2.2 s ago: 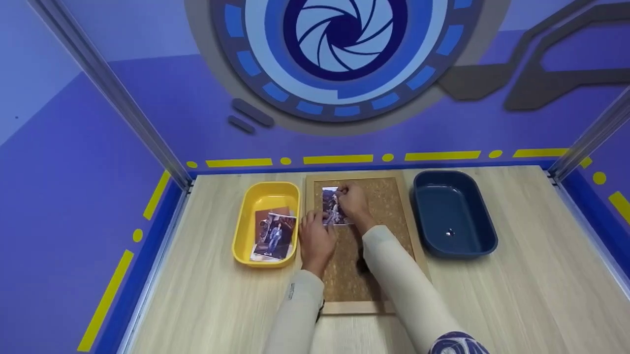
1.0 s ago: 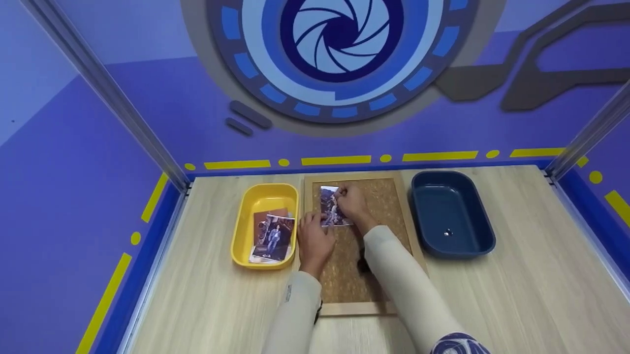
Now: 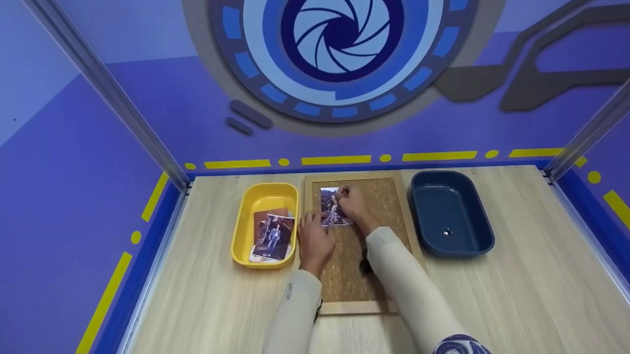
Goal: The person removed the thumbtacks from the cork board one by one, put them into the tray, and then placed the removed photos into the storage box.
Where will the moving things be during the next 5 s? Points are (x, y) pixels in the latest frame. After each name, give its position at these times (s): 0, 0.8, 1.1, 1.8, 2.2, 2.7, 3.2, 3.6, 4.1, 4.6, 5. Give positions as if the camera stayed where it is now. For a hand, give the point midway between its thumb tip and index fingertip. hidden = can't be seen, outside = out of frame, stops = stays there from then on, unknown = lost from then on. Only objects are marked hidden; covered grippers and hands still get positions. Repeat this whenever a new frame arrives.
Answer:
small metal thumbtack: (338, 193) (337, 194) (337, 196) (345, 209) (356, 216) (367, 227) (380, 232) (390, 230) (392, 227) (406, 218) (423, 212)
right hand: (341, 199) (341, 201) (341, 202) (349, 217) (359, 221) (372, 233) (384, 238) (394, 235) (397, 231) (410, 222) (428, 218)

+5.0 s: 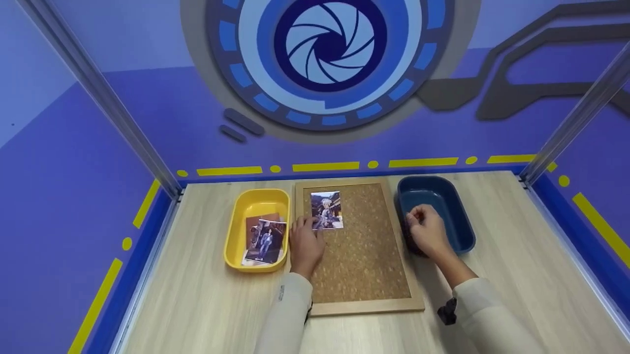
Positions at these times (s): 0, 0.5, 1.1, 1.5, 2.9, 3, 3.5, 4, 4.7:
small metal thumbtack: (408, 214) (426, 221) hidden hidden (427, 229) stops
right hand: (413, 219) (430, 224) (442, 234) (440, 231) (432, 201) (428, 200) (401, 205) (378, 219) (361, 222)

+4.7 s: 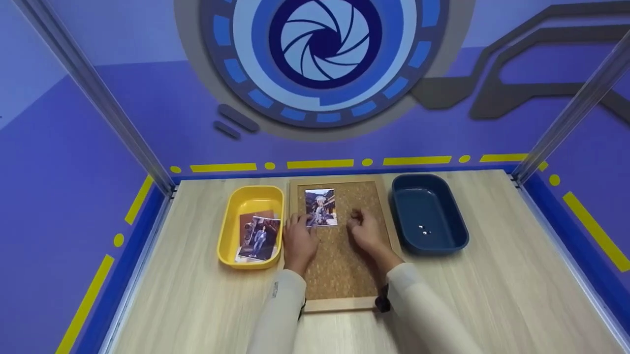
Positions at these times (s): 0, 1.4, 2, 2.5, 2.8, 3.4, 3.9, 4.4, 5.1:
right hand: (355, 219) (342, 213) (341, 208) (343, 207) (344, 205) (341, 207) (338, 210) stops

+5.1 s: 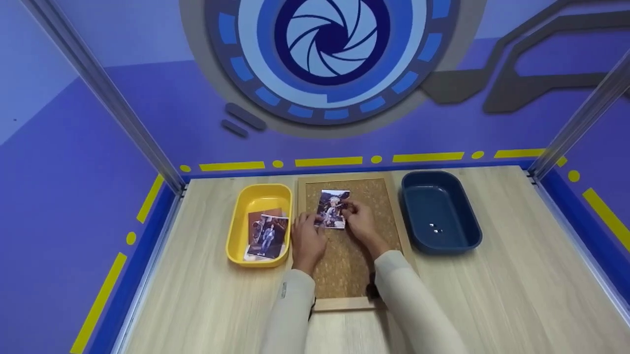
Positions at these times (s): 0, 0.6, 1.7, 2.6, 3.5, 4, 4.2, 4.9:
left hand: (326, 224) (327, 221) (327, 231) (252, 233) (246, 241) (252, 245) (254, 245) (259, 245)

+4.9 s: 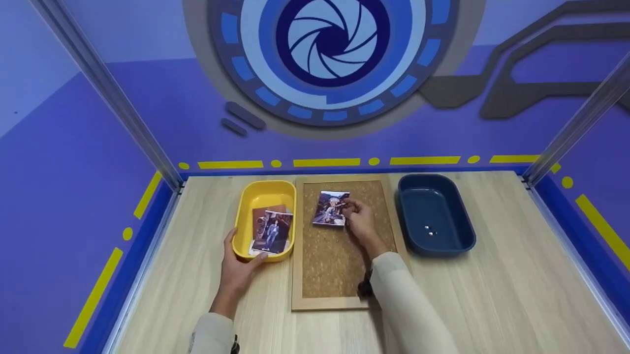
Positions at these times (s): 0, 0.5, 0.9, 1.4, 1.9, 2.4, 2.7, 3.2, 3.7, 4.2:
photo of a light-haired figure with mountains: (331, 208) (332, 209) (332, 209) (330, 210) (330, 209) (330, 209) (329, 209) (323, 213) (321, 215) (314, 218)
right hand: (347, 209) (348, 209) (348, 209) (346, 211) (346, 209) (345, 209) (345, 210) (339, 212) (336, 214) (330, 216)

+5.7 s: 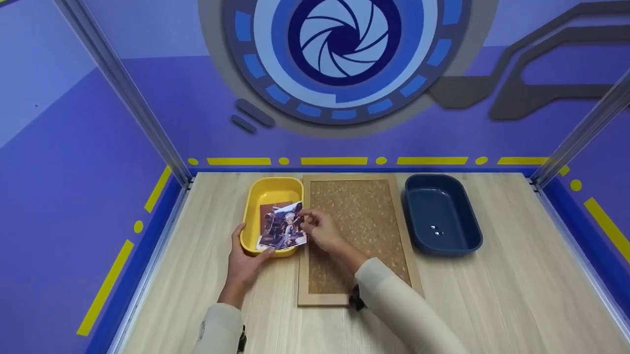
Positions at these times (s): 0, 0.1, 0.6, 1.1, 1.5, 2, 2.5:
right hand: (304, 223) (303, 224) (299, 223) (300, 224) (309, 225) (341, 228) (365, 251)

